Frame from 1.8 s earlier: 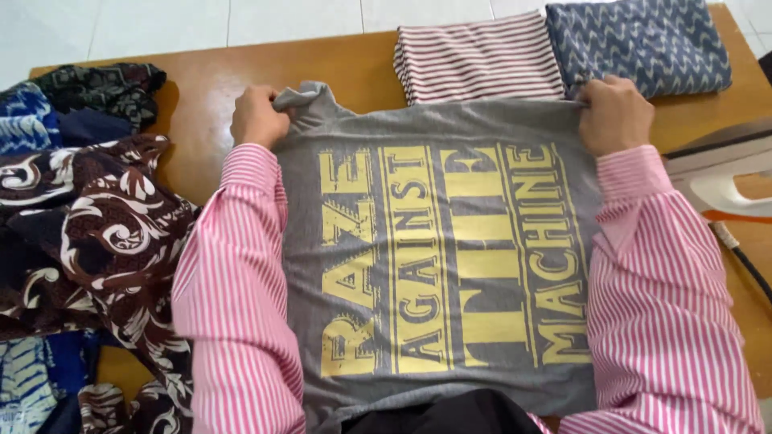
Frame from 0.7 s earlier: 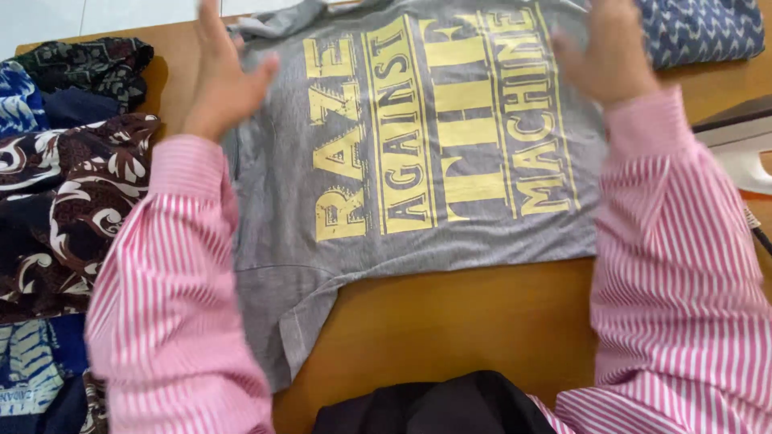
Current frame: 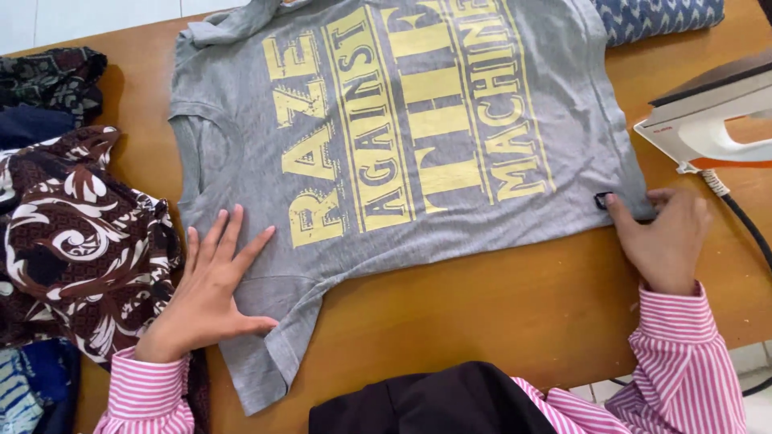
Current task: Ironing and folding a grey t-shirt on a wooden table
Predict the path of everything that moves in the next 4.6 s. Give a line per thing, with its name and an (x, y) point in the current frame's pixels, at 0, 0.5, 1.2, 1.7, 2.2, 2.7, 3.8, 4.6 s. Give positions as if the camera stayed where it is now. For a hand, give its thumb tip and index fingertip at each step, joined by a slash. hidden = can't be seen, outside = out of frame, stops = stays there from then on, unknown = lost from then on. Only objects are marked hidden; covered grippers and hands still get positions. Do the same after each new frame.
white iron with orange handle: (718, 123) (718, 123) (718, 123) (624, 153) (538, 180) (460, 205) (333, 239) (498, 194)
left hand: (275, 326)/(270, 230) (302, 379)/(351, 322) (308, 353)/(357, 315) (352, 328)/(362, 286) (299, 312)/(276, 228) (293, 329)/(261, 230) (288, 337)/(224, 227) (283, 332)/(221, 227)
right hand: (612, 200)/(653, 199) (677, 193)/(694, 191) unknown

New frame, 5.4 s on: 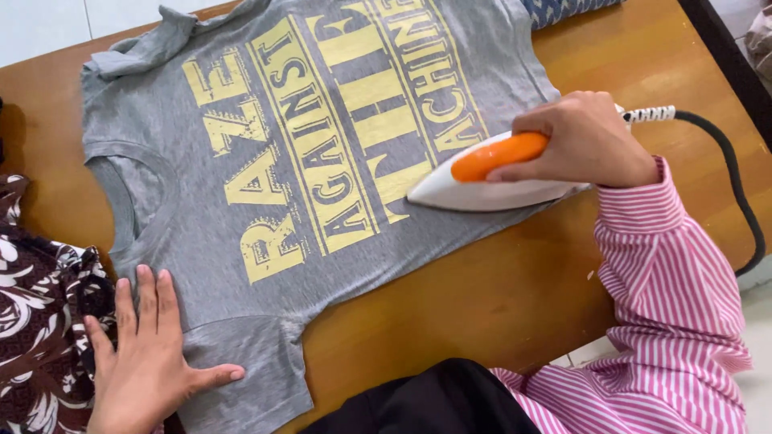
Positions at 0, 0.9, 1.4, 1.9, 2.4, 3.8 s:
white iron with orange handle: (507, 166) (389, 206) (376, 211) (459, 183) (510, 170) (610, 108)
left hand: (247, 371)/(158, 271) (246, 373)/(161, 272) (245, 373)/(160, 272) (243, 375)/(158, 274) (243, 378)/(159, 276) (234, 387)/(217, 289)
right hand: (491, 170)/(543, 149) (355, 233)/(408, 193) (342, 234)/(398, 195) (432, 189)/(493, 166) (490, 158)/(550, 157) (721, 139)/(716, 142)

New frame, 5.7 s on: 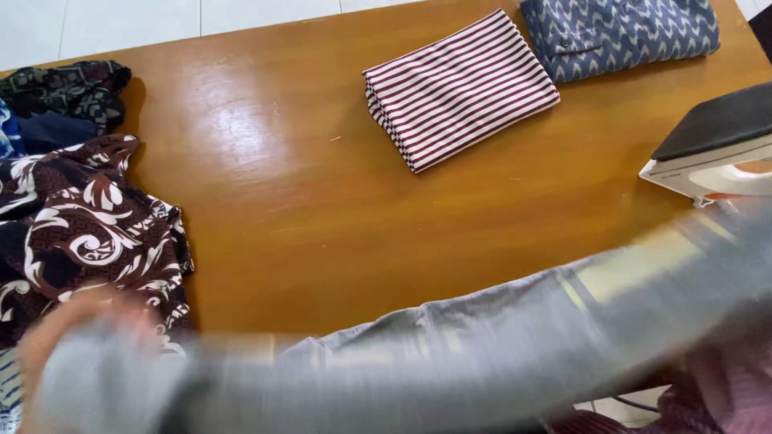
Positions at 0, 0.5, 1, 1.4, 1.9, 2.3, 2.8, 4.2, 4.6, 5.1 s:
grey t-shirt with yellow print: (446, 356) (409, 238) (409, 238) (409, 238) (409, 238) (397, 231) (395, 198) (382, 185) (393, 184) (400, 183)
folded red and white striped garment: (461, 90) (461, 90) (449, 50) (444, 33) (449, 27) (433, 21) stops
left hand: (132, 319)/(149, 280) (297, 175)/(284, 156) (388, 92)/(374, 92) (367, 102)/(360, 85) (397, 211)/(395, 164) (280, 168)/(238, 124) (212, 87)/(187, 80) (194, 292)/(188, 267) (275, 284)/(222, 260) (272, 291)/(264, 288)

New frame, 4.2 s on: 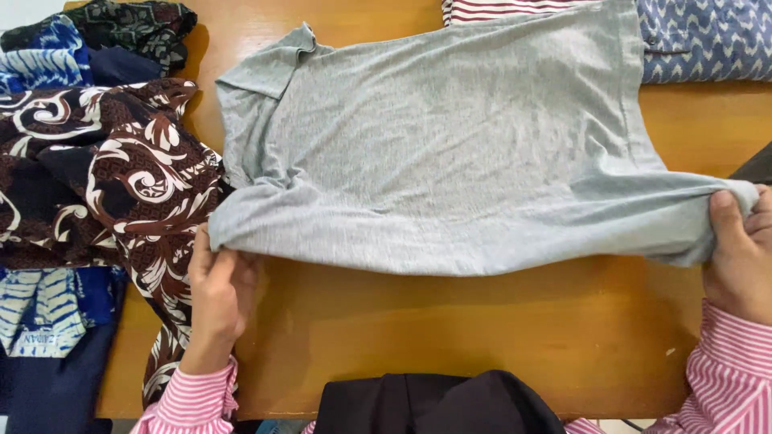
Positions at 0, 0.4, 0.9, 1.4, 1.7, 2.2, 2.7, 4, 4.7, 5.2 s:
grey t-shirt with yellow print: (440, 163) (449, 164) (454, 165) (458, 200) (458, 200) (442, 202) (446, 182) (451, 210) stops
white iron with orange handle: (760, 169) (760, 169) (760, 169) (760, 169) (760, 169) (760, 169) (760, 169) (760, 169) (638, 179) (576, 184)
left hand: (234, 242)/(231, 218) (310, 248)/(263, 217) (308, 254)/(301, 249) (296, 345)/(286, 313) (275, 170)/(239, 147) (276, 76)/(256, 74) (266, 30)/(236, 15) (309, 293)/(279, 212) (322, 214)/(296, 152) (320, 218)/(288, 151)
right hand: (725, 193)/(729, 197) (678, 258)/(692, 215) (717, 259)/(717, 275) unknown

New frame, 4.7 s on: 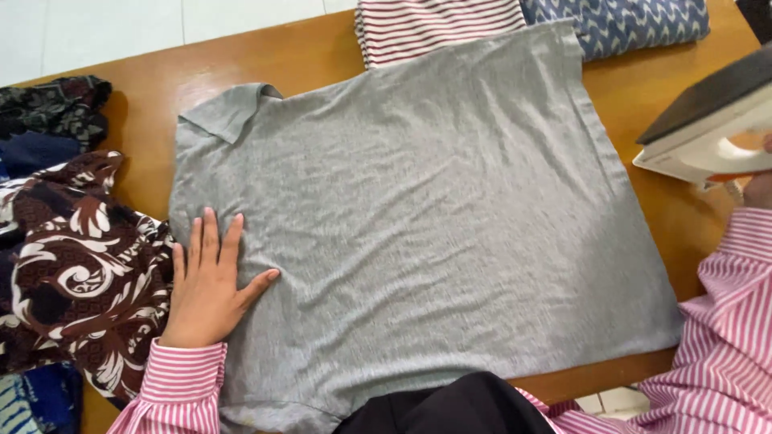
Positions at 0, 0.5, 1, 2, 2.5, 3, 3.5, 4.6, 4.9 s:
white iron with orange handle: (553, 203) (513, 205) (404, 225) (397, 204) (353, 197) (332, 187) (312, 196) (477, 168) (505, 128)
left hand: (276, 274)/(238, 216) (275, 278)/(229, 218) (274, 283)/(215, 222) (274, 284)/(204, 223) (238, 282)/(145, 221) (244, 288)/(168, 222) (246, 290)/(174, 226) (243, 287)/(179, 228) (244, 287)/(181, 227)

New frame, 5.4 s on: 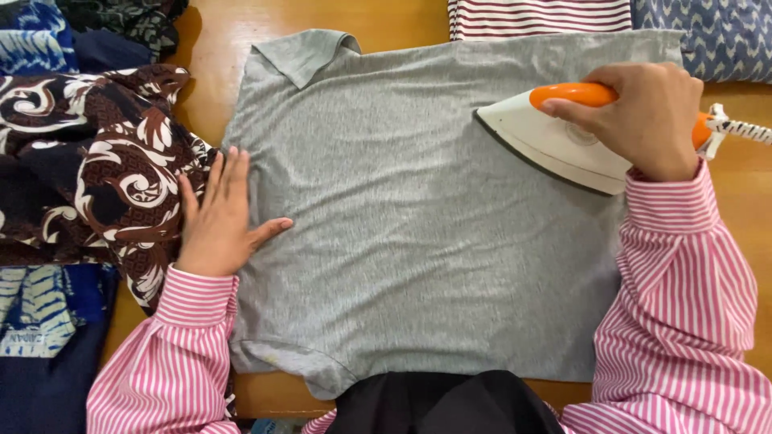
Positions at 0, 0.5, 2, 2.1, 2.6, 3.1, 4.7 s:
grey t-shirt with yellow print: (458, 215) (458, 215) (458, 215) (458, 215) (458, 215) (458, 215) (476, 186)
white iron with orange handle: (579, 135) (459, 252) (676, 192) (677, 184) (689, 167) (742, 255) (722, 208)
left hand: (292, 222)/(244, 151) (331, 318)/(330, 204) (329, 318)/(327, 202) (330, 319)/(327, 202) (331, 319)/(327, 202) (327, 323)/(327, 209) (271, 277)/(273, 279)
right hand: (543, 106)/(585, 98) (407, 281)/(454, 253) (670, 141)/(730, 176) (671, 130)/(732, 164) (689, 108)/(750, 146) (743, 217)/outside unknown

